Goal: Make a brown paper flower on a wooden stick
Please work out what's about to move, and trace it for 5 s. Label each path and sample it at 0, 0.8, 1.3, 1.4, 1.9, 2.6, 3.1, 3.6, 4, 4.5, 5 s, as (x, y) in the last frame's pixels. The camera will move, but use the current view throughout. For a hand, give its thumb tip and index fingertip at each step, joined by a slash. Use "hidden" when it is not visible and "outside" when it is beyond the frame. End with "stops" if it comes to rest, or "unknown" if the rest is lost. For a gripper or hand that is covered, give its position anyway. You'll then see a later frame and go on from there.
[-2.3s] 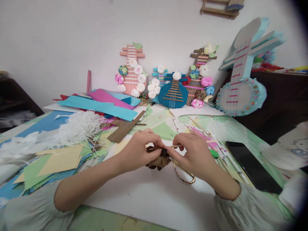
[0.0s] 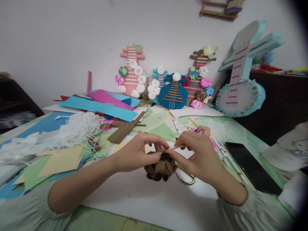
brown paper flower: (160, 167) (161, 148) (160, 154) (160, 155) (162, 149) (161, 153) (161, 151) (158, 137) (159, 141) (165, 146) (154, 155)
thin wooden stick: (177, 148) (174, 145) (172, 147) (172, 147) (174, 147) (174, 147) (173, 148) (168, 143) (166, 146) (174, 156) (165, 166)
left hand: (159, 153)/(170, 150) (158, 147)/(163, 145) (157, 151)/(161, 153) (158, 153)/(162, 154) (161, 148)/(163, 151) (161, 148)/(161, 151) (159, 149)/(160, 154) (155, 141)/(154, 147) (153, 143)/(154, 148) (159, 148)/(159, 155) (153, 164)/(150, 170)
right hand: (170, 149)/(180, 151) (168, 147)/(178, 148) (167, 148)/(177, 150) (168, 148)/(177, 149) (165, 148)/(176, 150) (165, 145)/(179, 152) (164, 148)/(177, 151) (162, 142)/(170, 145) (160, 143)/(168, 147) (164, 152)/(172, 157) (157, 166)/(168, 166)

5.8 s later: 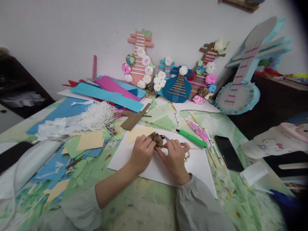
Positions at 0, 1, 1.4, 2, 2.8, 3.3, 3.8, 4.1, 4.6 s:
brown paper flower: (157, 139) (157, 141) (157, 141) (157, 142) (162, 138) (158, 147) (157, 150) stops
thin wooden stick: (165, 147) (165, 148) (164, 149) (164, 149) (170, 147) (169, 150) (169, 150) (169, 149) (172, 150)
left hand: (155, 145)/(155, 147) (155, 146)/(155, 148) (155, 146)/(154, 149) (155, 146)/(154, 149) (156, 151)/(159, 146) (154, 153)/(162, 144) stops
right hand: (158, 146)/(165, 149) (158, 148)/(166, 150) (158, 148)/(166, 150) (158, 148)/(166, 151) (164, 146)/(172, 148) (163, 150)/(171, 151) (164, 150)/(172, 151) (164, 150)/(171, 151) (165, 149)/(170, 154)

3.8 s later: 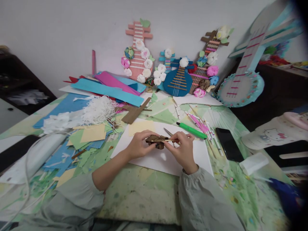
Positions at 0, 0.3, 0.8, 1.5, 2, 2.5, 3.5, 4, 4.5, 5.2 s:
brown paper flower: (157, 141) (157, 141) (157, 141) (160, 151) (160, 150) (158, 143) (157, 148) (156, 147) (156, 146) (154, 145)
thin wooden stick: (169, 141) (169, 140) (172, 141) (171, 144) (165, 141) (167, 141) (167, 145) (165, 147) (160, 150) (156, 152)
left hand: (155, 145)/(160, 137) (156, 146)/(161, 136) (154, 144)/(162, 137) (154, 148)/(155, 149) (157, 145)/(160, 132) (159, 148)/(161, 136) (161, 150)/(163, 147) (159, 145)/(161, 135) (156, 142)/(159, 136) (154, 139)/(153, 145)
right hand: (164, 141)/(172, 142) (164, 141)/(171, 142) (165, 140)/(170, 145) (165, 141)/(171, 147) (168, 138)/(173, 146) (168, 136)/(172, 146) (164, 145)/(163, 144) (166, 149)/(162, 147) (161, 150)/(161, 147) (159, 147)/(160, 148)

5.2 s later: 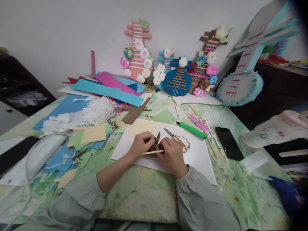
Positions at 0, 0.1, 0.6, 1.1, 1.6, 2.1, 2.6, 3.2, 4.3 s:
thin wooden stick: (157, 151) (157, 152) (157, 153) (157, 153) (159, 154) (166, 149) (164, 150) (164, 148) (166, 151)
left hand: (154, 139)/(154, 144) (155, 139)/(153, 144) (158, 141)/(156, 136) (157, 140)/(156, 137) (158, 142)/(155, 139) (159, 144)/(156, 141) stops
right hand: (160, 146)/(160, 148) (159, 146)/(160, 148) (160, 145)/(159, 145) (160, 145)/(160, 146) (158, 147)/(157, 146) (162, 146)/(161, 145) stops

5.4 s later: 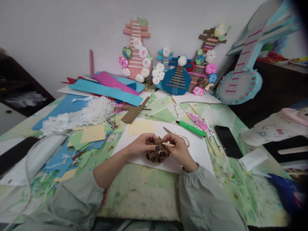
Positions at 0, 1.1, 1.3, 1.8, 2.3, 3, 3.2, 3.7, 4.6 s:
thin wooden stick: (169, 145) (167, 145) (167, 146) (164, 149) (169, 141) (175, 142) (173, 142) (173, 141) (169, 141)
left hand: (159, 148)/(157, 145) (158, 147)/(156, 144) (157, 146)/(155, 143) (158, 144)/(159, 142) stops
right hand: (166, 145)/(163, 143) (165, 147)/(160, 142) (164, 146)/(161, 144) (162, 143)/(161, 144) (166, 140)/(169, 143) (165, 142)/(160, 138) (166, 142)/(156, 140) (166, 141)/(158, 138) (164, 141)/(166, 143)

